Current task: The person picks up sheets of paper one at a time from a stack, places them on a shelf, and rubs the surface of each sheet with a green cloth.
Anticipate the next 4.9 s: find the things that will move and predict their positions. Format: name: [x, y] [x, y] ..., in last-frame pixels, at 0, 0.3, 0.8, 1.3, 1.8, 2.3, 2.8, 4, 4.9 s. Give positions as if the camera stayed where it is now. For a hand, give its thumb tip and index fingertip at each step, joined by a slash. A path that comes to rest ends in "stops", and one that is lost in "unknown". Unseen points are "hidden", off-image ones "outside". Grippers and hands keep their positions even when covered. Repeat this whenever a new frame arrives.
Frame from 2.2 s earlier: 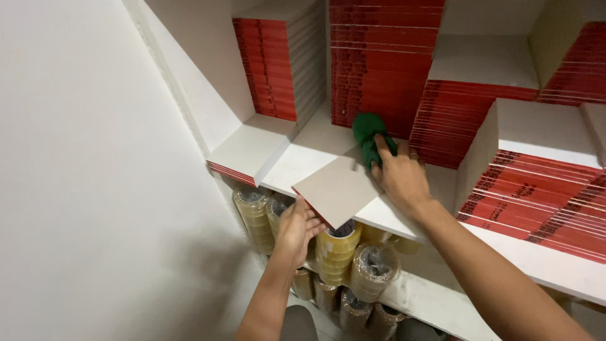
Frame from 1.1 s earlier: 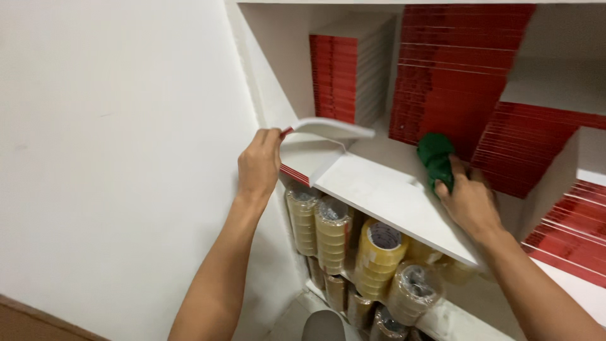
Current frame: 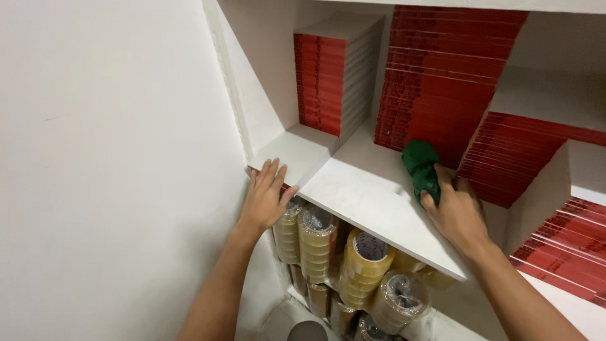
green cloth: [421, 169] [421, 170] [422, 170] [445, 192] [441, 200] [441, 200] [441, 200] [437, 181] [391, 167]
white paper pad with red spine: hidden hidden hidden outside outside outside outside [370, 215] [365, 196]
left hand: [298, 194]/[286, 173] [299, 186]/[281, 164] [301, 187]/[268, 180] [425, 253]/[425, 225] [441, 266]/[436, 244] unknown
right hand: [425, 197]/[438, 173] [425, 198]/[437, 173] [425, 197]/[439, 171] [467, 232]/[485, 196] outside outside outside [440, 219]/[456, 192] [401, 201]/[401, 165]

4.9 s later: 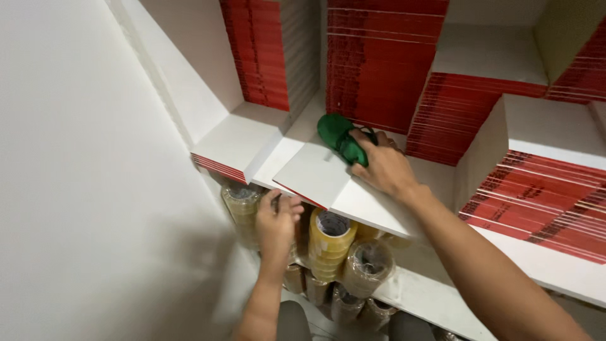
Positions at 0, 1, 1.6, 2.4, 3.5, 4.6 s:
green cloth: [343, 139] [325, 134] [373, 133] [343, 166] [314, 187] [387, 155]
white paper pad with red spine: [317, 173] [313, 175] [334, 170] [329, 198] [354, 179] [231, 98]
left hand: [289, 202]/[278, 197] [305, 202]/[285, 199] [313, 191]/[317, 184] [293, 196]/[295, 195] [294, 195]/[304, 192] [202, 149]/[212, 133]
right hand: [354, 174]/[350, 137] [335, 172]/[328, 140] [379, 172]/[394, 133] [355, 212]/[350, 171] [336, 236]/[326, 194] [387, 196]/[397, 157]

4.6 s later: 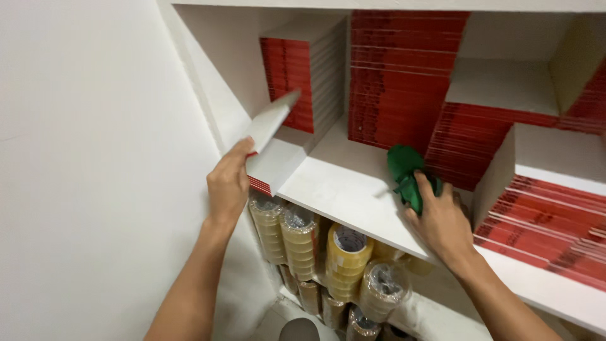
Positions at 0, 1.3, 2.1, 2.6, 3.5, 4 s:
green cloth: [410, 177] [408, 178] [411, 185] [441, 205] stops
white paper pad with red spine: [271, 121] [268, 154] stops
left hand: [243, 164]/[253, 150] [274, 183]/[258, 167] [278, 193]/[246, 180] [445, 262]/[440, 241] [432, 251]/[423, 235] [431, 278]/[426, 255]
right hand: [408, 215]/[419, 179] [406, 213]/[415, 179] [430, 209]/[430, 192] outside outside outside

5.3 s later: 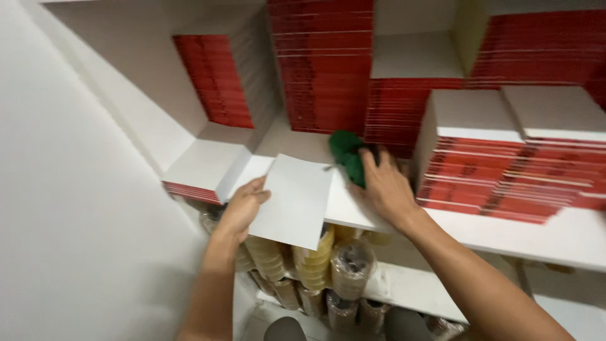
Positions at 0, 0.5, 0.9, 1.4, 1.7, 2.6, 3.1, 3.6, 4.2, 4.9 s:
green cloth: [350, 156] [322, 157] [297, 191] [319, 179] [299, 166] [309, 190] [324, 141] [345, 130] [312, 168] [328, 153]
white paper pad with red spine: [294, 202] [297, 193] [308, 175] [296, 190] [294, 193] [299, 181] [300, 182] [303, 163] [301, 197] [305, 195]
left hand: [273, 196]/[271, 180] [286, 177]/[281, 165] [312, 234]/[249, 184] [312, 237]/[250, 187] [312, 237]/[253, 184] [306, 233]/[247, 185] [306, 232]/[283, 198] [280, 190]/[281, 186] [279, 209]/[277, 209] [276, 208]/[277, 209]
right hand: [357, 190]/[365, 156] [336, 193]/[330, 157] [315, 221]/[299, 183] [339, 203]/[316, 177] [317, 198]/[299, 166] [332, 221]/[311, 193] [329, 173]/[330, 153] [352, 168]/[362, 127] [324, 205]/[315, 174] [332, 187]/[324, 158]

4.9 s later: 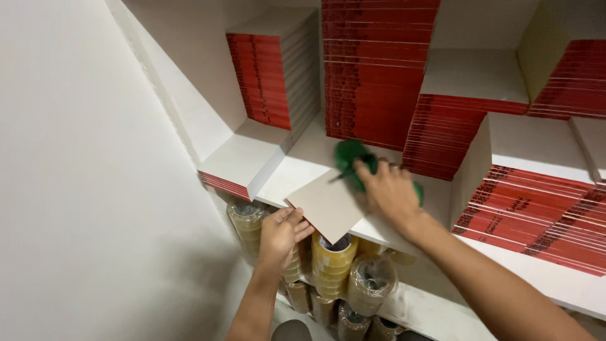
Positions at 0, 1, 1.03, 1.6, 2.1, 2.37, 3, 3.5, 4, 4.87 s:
green cloth: [360, 164] [376, 181] [370, 186] [360, 161] [381, 155] [378, 156] [377, 157] [376, 158] [383, 160] [389, 184]
white paper pad with red spine: [331, 204] [329, 203] [329, 203] [332, 204] [329, 183] [263, 119] [243, 160] [239, 155] [234, 159] [234, 159]
left hand: [302, 213]/[301, 214] [302, 212]/[300, 213] [302, 212]/[300, 213] [304, 212]/[303, 211] [300, 205]/[289, 193] [233, 164]/[238, 147] [260, 204]/[237, 177] [243, 187]/[220, 168] [250, 186]/[217, 172] unknown
right hand: [361, 199]/[356, 168] [369, 206]/[360, 189] [364, 214]/[355, 196] [367, 195]/[358, 172] [385, 189]/[389, 160] [385, 187]/[390, 159] [380, 190]/[383, 160] [379, 190]/[381, 160] [379, 193]/[394, 156] outside

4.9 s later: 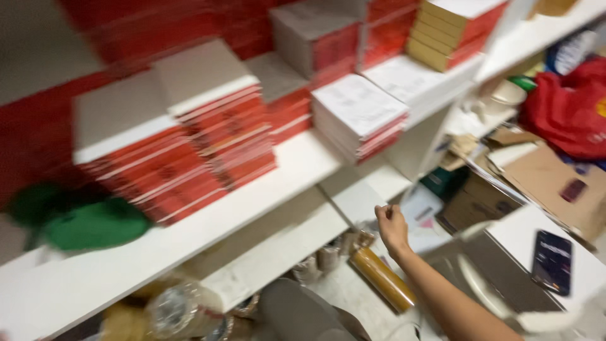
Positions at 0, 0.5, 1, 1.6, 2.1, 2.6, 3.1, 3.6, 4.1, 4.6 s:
green cloth: [83, 220] [83, 220] [83, 220] [83, 220] [83, 220] [63, 210] [23, 240] outside outside [14, 336]
white paper pad with red spine: [358, 202] [355, 195] [359, 202] outside outside outside outside outside outside outside
right hand: [377, 211]/[382, 217] [365, 219]/[366, 226] [367, 228]/[364, 229] outside outside [61, 277]/[47, 232] [26, 300]/outside [2, 340]/outside outside outside

